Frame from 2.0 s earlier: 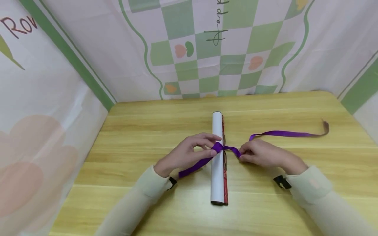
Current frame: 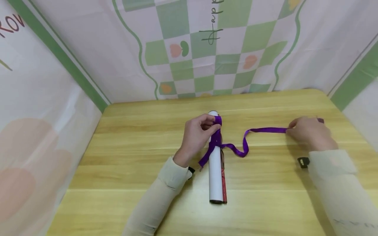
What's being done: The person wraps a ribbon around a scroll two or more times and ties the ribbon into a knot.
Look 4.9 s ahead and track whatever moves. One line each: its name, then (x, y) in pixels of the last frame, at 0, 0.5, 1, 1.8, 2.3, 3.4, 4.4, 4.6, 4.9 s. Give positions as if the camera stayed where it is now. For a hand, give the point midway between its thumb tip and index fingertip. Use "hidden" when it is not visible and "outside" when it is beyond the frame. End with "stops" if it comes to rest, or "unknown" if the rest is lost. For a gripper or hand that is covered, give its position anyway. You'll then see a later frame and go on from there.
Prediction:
purple ribbon: (223, 145) (222, 145) (218, 139) (215, 140) (221, 127) (212, 143) (216, 146) stops
left hand: (227, 124) (228, 126) (229, 128) (225, 126) (224, 127) (220, 134) (221, 139) (223, 139) (226, 133)
right hand: (297, 128) (283, 120) (217, 102) (222, 166) (204, 156) (195, 191) (282, 150) (267, 150) (232, 159)

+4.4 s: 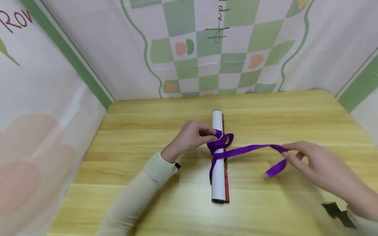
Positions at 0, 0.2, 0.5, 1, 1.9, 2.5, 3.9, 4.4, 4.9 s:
right hand: (287, 151) (272, 151) (235, 159) (229, 163) (235, 170) (267, 169) (230, 140) stops

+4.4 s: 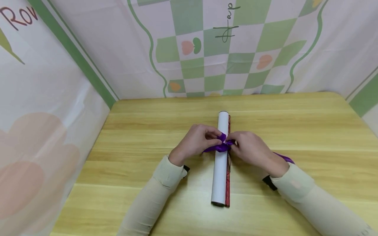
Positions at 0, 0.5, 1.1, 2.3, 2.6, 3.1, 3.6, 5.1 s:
left hand: (230, 140) (231, 140) (230, 138) (229, 136) (229, 136) (229, 136) (229, 136) (210, 145)
right hand: (237, 143) (236, 142) (234, 143) (234, 143) (233, 144) (233, 148) (236, 147) (254, 142)

